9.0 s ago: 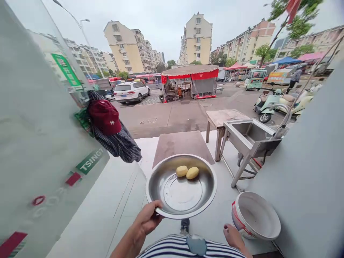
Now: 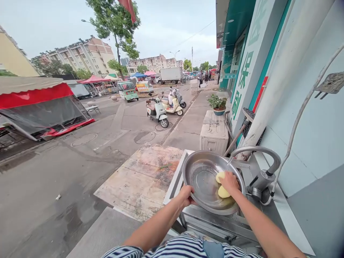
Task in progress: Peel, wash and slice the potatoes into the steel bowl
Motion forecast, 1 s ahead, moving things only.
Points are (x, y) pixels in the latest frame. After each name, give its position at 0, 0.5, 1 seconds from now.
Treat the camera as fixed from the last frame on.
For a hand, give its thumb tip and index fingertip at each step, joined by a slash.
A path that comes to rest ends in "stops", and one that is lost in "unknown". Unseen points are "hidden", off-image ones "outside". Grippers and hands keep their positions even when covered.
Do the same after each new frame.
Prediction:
peeled potato: (220, 177) (221, 182) (226, 182)
right hand: (219, 174)/(222, 172) (227, 170)/(224, 171) (223, 162)/(220, 163)

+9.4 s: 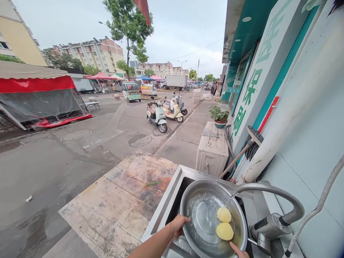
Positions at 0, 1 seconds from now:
right hand: (233, 231)/(229, 233) (246, 235)/(238, 232)

